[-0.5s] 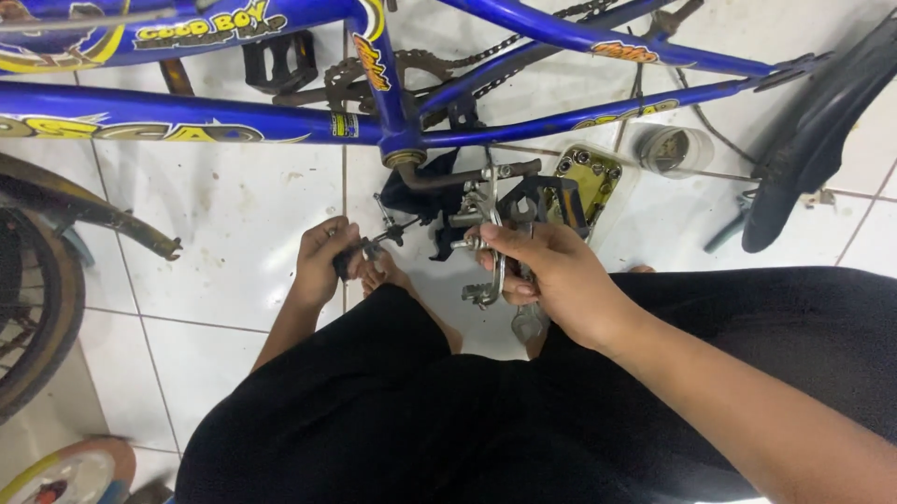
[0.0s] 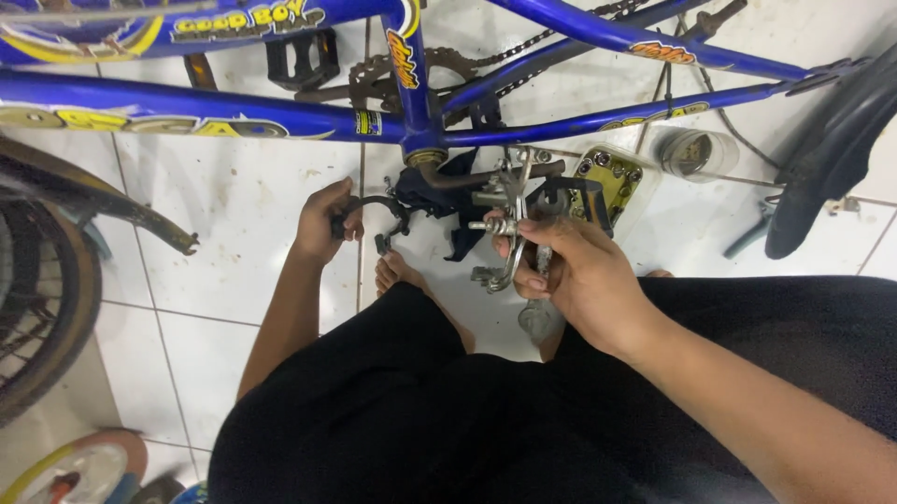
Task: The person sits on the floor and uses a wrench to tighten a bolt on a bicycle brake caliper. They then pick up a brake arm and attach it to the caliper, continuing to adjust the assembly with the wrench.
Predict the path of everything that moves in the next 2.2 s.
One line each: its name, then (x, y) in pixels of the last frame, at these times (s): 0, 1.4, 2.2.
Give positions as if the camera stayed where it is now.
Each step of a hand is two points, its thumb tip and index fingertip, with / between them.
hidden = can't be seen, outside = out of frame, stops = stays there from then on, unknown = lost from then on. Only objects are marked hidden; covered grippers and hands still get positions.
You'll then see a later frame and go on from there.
silver brake caliper: (507, 228) (759, 226) (659, 180)
metal open-end wrench: (545, 238) (862, 231) (696, 192)
left hand: (349, 179)/(348, 207) (733, 340)/(629, 377) (643, 207)/(539, 263)
right hand: (521, 219)/(497, 240) (813, 227)/(721, 307) (669, 170)/(655, 262)

